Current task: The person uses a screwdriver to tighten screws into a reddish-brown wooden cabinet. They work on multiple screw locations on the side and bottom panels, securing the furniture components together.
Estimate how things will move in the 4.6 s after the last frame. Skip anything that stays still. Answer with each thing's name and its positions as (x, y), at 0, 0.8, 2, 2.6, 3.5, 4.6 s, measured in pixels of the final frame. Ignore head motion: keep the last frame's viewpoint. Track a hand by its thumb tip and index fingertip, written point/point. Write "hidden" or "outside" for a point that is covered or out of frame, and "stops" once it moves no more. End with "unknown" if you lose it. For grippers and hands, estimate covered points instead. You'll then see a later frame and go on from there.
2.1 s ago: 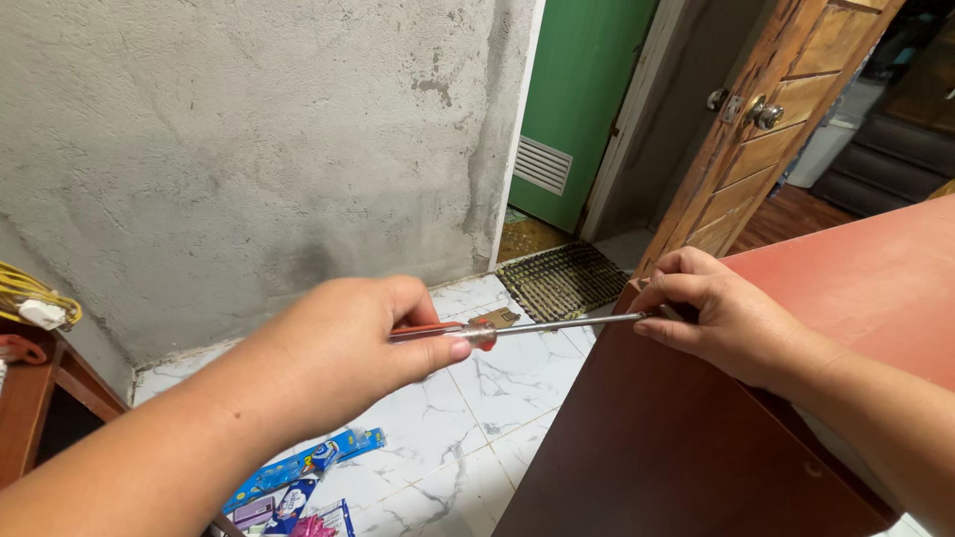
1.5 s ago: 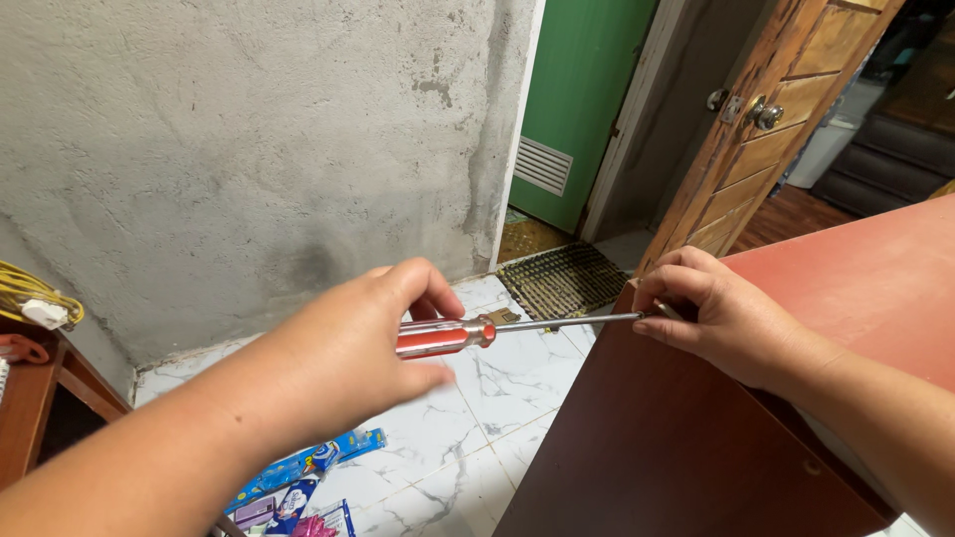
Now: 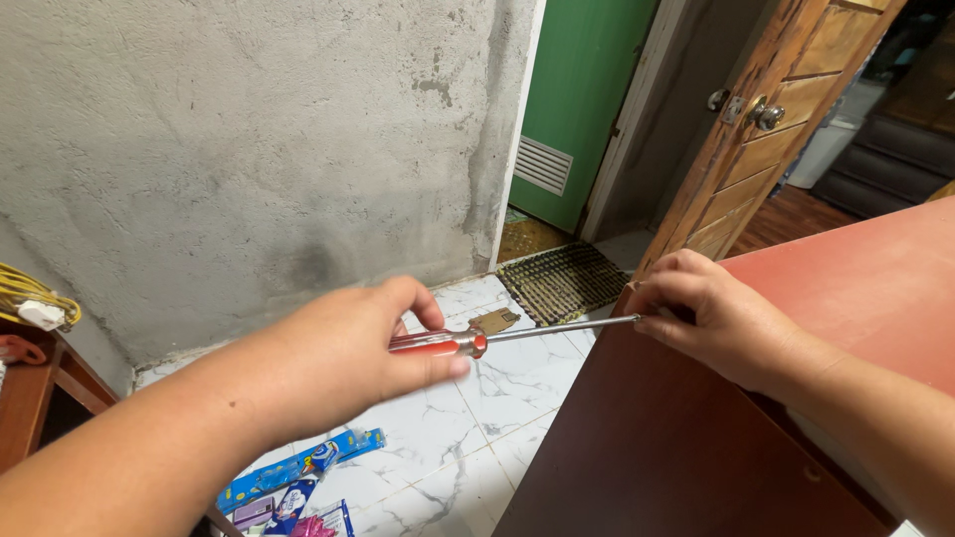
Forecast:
red-handled screwdriver: (492, 339) (487, 350) (482, 344) (485, 343) outside outside
small metal screw: (642, 318) (633, 318) (640, 322) (641, 299) outside outside
left hand: (472, 365)/(432, 332) (458, 374)/(427, 381) (446, 360)/(411, 378) (457, 366)/(428, 365) outside outside
right hand: (633, 329)/(632, 312) (637, 324)/(634, 314) (638, 331)/(636, 320) (651, 318)/(641, 295) outside outside

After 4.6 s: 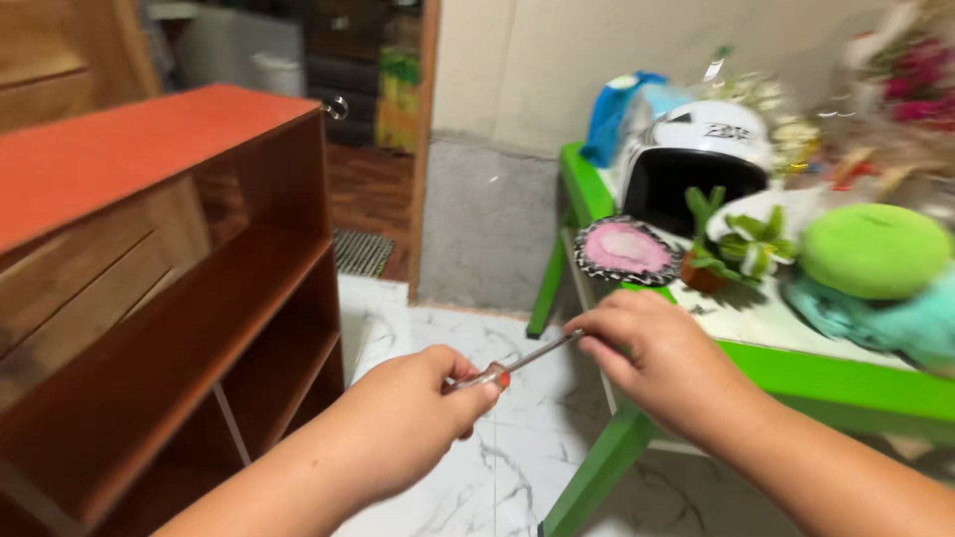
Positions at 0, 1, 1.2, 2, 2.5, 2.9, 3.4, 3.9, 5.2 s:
red-handled screwdriver: (510, 368) (635, 336) (628, 331) (411, 192) (336, 119) (316, 88) (281, 88) (308, 113) (302, 113)
small metal screw: (577, 333) (672, 323) (676, 321) hidden hidden hidden hidden hidden hidden
left hand: (504, 385)/(474, 401) (637, 347)/(614, 365) (630, 342)/(607, 359) (424, 214)/(435, 228) (357, 152)/(339, 143) (330, 120)/(309, 106) (328, 135)/(315, 128) (296, 126)/(269, 123) (292, 132)/(260, 126)
right hand: (586, 347)/(578, 333) (683, 330)/(680, 319) (687, 326)/(685, 315) (431, 193)/(424, 210) (344, 124)/(330, 132) (324, 91)/(315, 99) (287, 90)/(276, 96) (320, 114)/(314, 123) (311, 111)/(306, 125)

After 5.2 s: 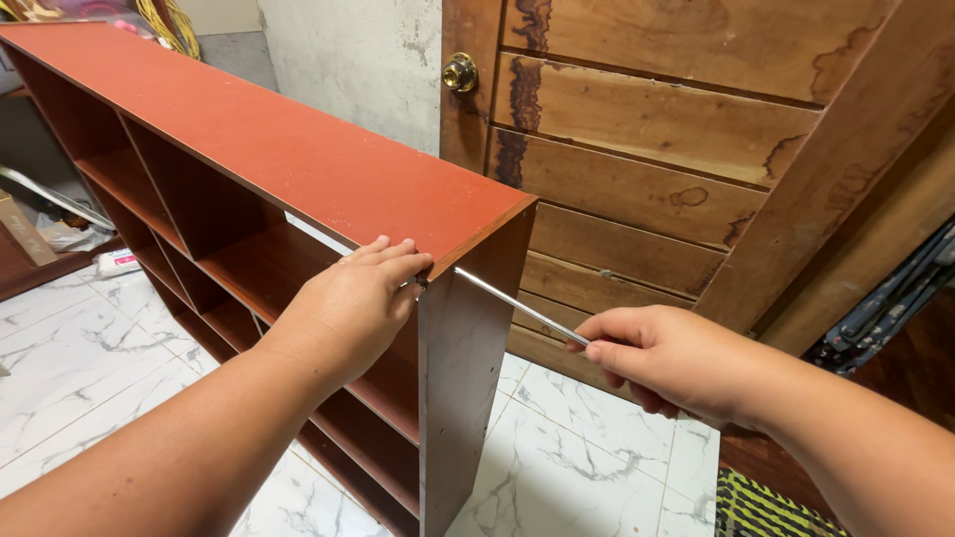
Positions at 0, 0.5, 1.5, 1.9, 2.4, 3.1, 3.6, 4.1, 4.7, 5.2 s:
red-handled screwdriver: (576, 339) (582, 315) (606, 334) (605, 335) (595, 345) (600, 347) (604, 343) (608, 342) (603, 349) (601, 356)
left hand: (413, 290)/(425, 254) (527, 333)/(552, 286) (547, 311)/(545, 311) (541, 313)/(549, 314) (540, 316)/(539, 312) stops
right hand: (583, 353)/(572, 358) (595, 343)/(587, 306) (643, 375)/(676, 384) (640, 385)/(669, 343) (629, 393)/(656, 382) (632, 388)/(649, 385) (637, 386)/(657, 378) (637, 380)/(648, 374) (634, 384)/(655, 384) (641, 373)/(638, 404)

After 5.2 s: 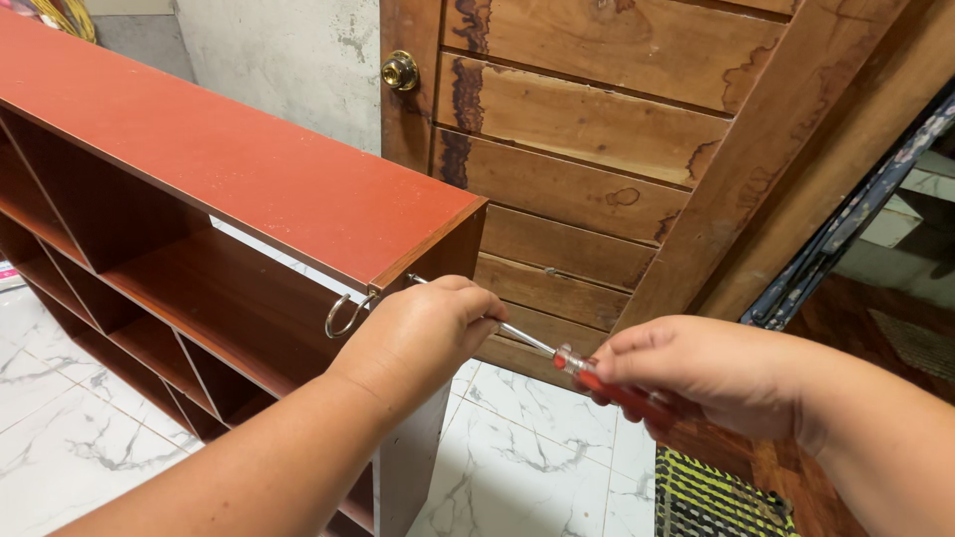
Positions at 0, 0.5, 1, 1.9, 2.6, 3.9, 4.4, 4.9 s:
red-handled screwdriver: (552, 352) (554, 350) (555, 350) (568, 340) (564, 341) (565, 351) (565, 346) (563, 357)
left hand: (494, 323)/(496, 316) (493, 322)/(493, 317) (487, 318)/(486, 316) (465, 293)/(458, 298) (415, 277)/(430, 276) (413, 275)/(433, 283) (410, 266)/(433, 277) (412, 279)/(433, 274)
right hand: (590, 366)/(589, 396) (578, 351)/(574, 395) (572, 367)/(576, 391) (574, 365)/(580, 366) (576, 385)/(583, 356) (582, 374)/(583, 370) (574, 355)/(583, 381) (563, 358)/(570, 387)

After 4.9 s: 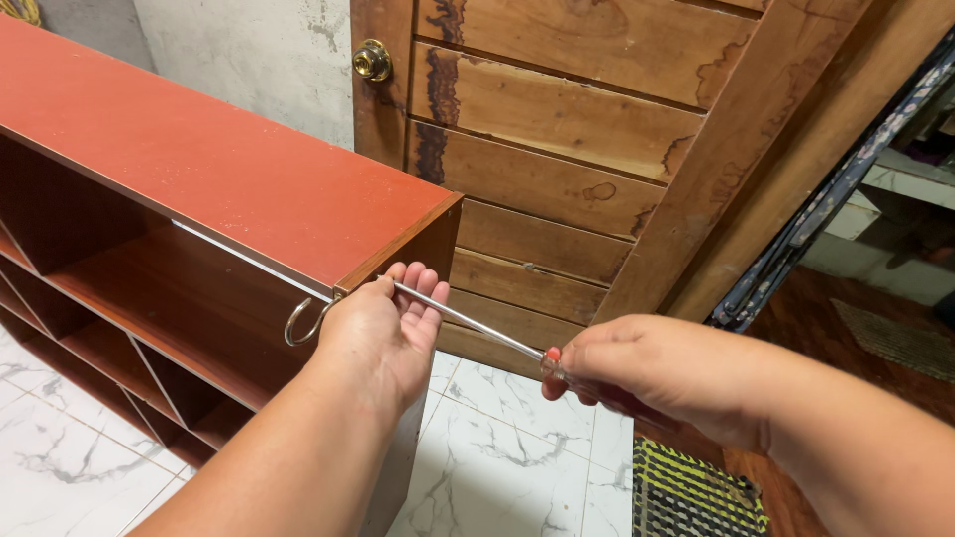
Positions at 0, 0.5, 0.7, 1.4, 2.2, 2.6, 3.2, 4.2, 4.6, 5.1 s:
red-handled screwdriver: (539, 357) (545, 348) (546, 346) (548, 343) (550, 347) (545, 356) (544, 369) (554, 370) (568, 360) (578, 368)
left hand: (383, 278)/(404, 272) (385, 278)/(405, 275) (381, 275)/(405, 271) (389, 275)/(403, 279) (384, 270)/(405, 273) (386, 271)/(409, 269) (387, 268)/(408, 271) (395, 287)/(410, 289) (397, 291)/(415, 285) (398, 277)/(410, 282)
right hand: (539, 358)/(546, 387) (553, 357)/(571, 398) (572, 382)/(577, 368) (575, 378)/(570, 351) (565, 396)/(580, 370) (552, 372)/(566, 389) (537, 413)/(557, 393) (555, 407)/(570, 377) (570, 392)/(586, 374) (582, 401)/(597, 384)

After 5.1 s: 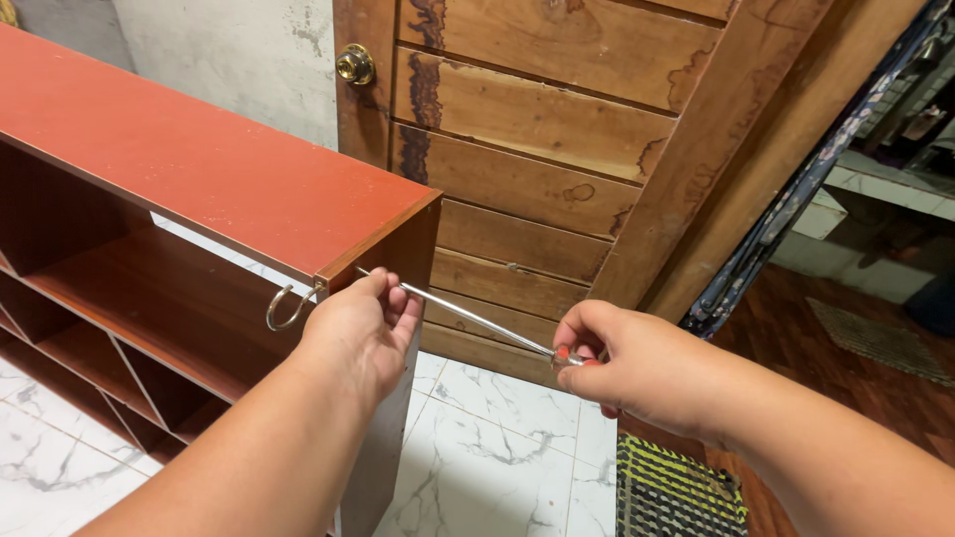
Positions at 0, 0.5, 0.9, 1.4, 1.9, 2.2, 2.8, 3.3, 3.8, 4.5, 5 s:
red-handled screwdriver: (549, 352) (539, 324) (353, 313) outside outside hidden outside (30, 271) outside (418, 204) (504, 235)
small metal screw: (364, 272) (369, 263) (230, 286) hidden hidden hidden hidden hidden hidden hidden hidden
left hand: (379, 271)/(390, 276) (384, 279)/(395, 277) (250, 310)/(262, 299) outside unknown
right hand: (552, 382)/(567, 367) (536, 353)/(546, 338) (361, 341)/(361, 321) outside outside unknown

